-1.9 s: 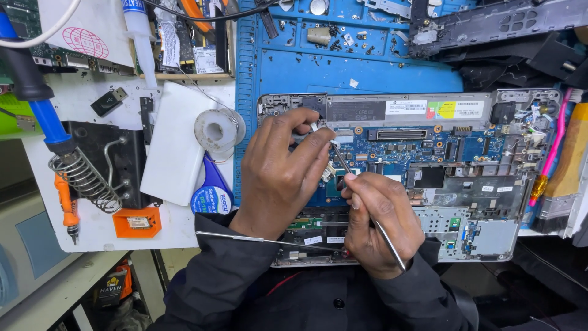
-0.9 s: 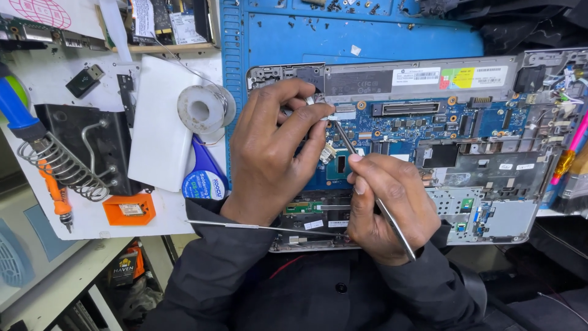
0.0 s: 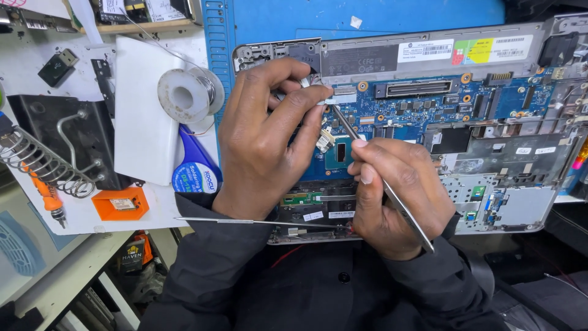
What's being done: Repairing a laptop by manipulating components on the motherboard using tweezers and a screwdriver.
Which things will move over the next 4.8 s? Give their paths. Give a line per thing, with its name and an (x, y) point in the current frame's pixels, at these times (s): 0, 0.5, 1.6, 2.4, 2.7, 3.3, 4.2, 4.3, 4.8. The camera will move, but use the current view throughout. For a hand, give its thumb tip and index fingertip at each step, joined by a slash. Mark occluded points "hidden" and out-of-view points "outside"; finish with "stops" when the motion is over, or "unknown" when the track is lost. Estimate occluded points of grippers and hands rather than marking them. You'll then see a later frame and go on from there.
metal tweezers: (383, 179) (387, 178) (390, 178) (389, 180) (388, 179) (392, 176) (424, 147) stops
small white ribbon cable: (306, 84) (307, 85) (308, 85) (307, 84) (321, 101) (321, 101) (327, 101) stops
right hand: (366, 167)/(358, 144) (370, 166)/(360, 145) (374, 168)/(363, 144) (373, 171)/(364, 144) (372, 169)/(362, 145) (375, 167)/(369, 142) (413, 150)/(399, 119) (413, 151)/(398, 119) (409, 155)/(396, 122)

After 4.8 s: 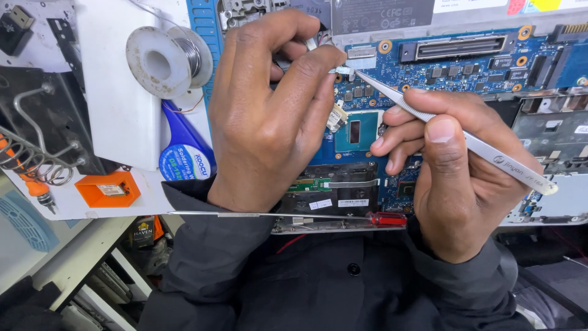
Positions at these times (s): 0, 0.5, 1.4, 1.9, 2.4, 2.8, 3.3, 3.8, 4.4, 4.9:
metal tweezers: (457, 131) (459, 134) (465, 136) (470, 136) (471, 141) (444, 144) (442, 147) (466, 140) (454, 155) (437, 159)
small white ribbon cable: (338, 70) (325, 60) (324, 77) (326, 77) (323, 64) (321, 54) (317, 39) (326, 75) (314, 39) (314, 41)
left hand: (331, 64)/(338, 51) (320, 64)/(333, 45) (339, 81)/(335, 64) (344, 78)/(340, 60) (331, 65)/(329, 65) (323, 59)/(325, 66) (332, 70)/(331, 65) (351, 78)/(338, 59) (337, 74)/(335, 63) (334, 72)/(335, 68)
right hand: (441, 140)/(423, 96) (450, 144)/(434, 100) (458, 147)/(439, 101) (463, 145)/(442, 101) (460, 147)/(443, 100) (429, 144)/(416, 104) (428, 154)/(415, 109) (455, 148)/(442, 101) (431, 154)/(423, 115) (413, 158)/(408, 120)

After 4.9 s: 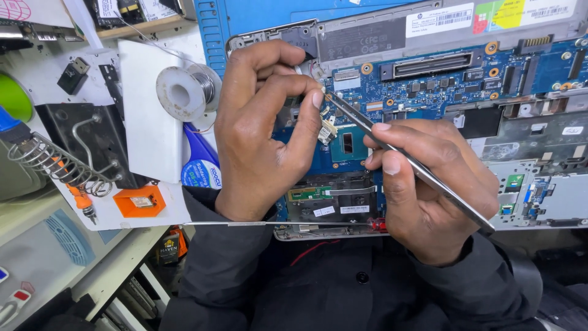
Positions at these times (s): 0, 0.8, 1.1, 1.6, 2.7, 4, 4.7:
metal tweezers: (411, 162) (415, 167) (408, 169) (404, 174) (417, 160) (416, 165) (399, 179)
small white ribbon cable: (299, 71) (300, 73) (301, 73) (314, 96) hidden hidden hidden
left hand: (316, 93)/(318, 90) (324, 99)/(324, 87) (324, 100)/(324, 87) (327, 102)/(322, 80) (320, 100)/(323, 83) (315, 100)/(321, 96) (316, 105)/(318, 88)
right hand: (389, 162)/(384, 130) (392, 165)/(387, 131) (384, 169)/(382, 136) (381, 169)/(377, 138) (397, 163)/(391, 127) (394, 168)/(389, 131) (376, 179)/(374, 148)

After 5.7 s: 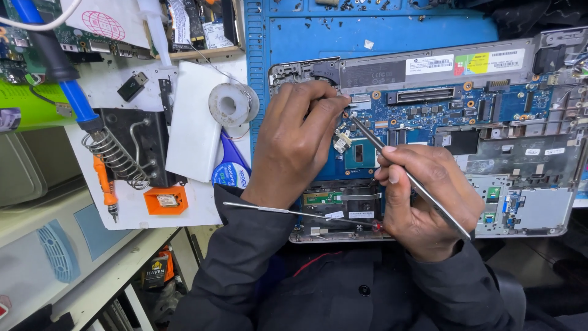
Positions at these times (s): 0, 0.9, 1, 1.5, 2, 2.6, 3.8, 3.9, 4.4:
metal tweezers: (411, 178) (393, 154) (392, 157) (385, 162) (396, 170) (391, 167) (396, 162) stops
small white ribbon cable: hidden (329, 115) (330, 115) (329, 116) (332, 115) (332, 115) (336, 108) stops
left hand: (341, 110)/(344, 96) (335, 114)/(333, 107) (335, 114)/(334, 104) (338, 109)/(337, 101) (337, 108)/(339, 101) stops
right hand: (392, 170)/(387, 151) (370, 140)/(366, 130) (368, 143)/(364, 132) (364, 147)/(360, 137) (371, 155)/(369, 140) (371, 157)/(366, 141) (375, 149)/(371, 135) (375, 148)/(370, 134) (380, 146)/(374, 132)

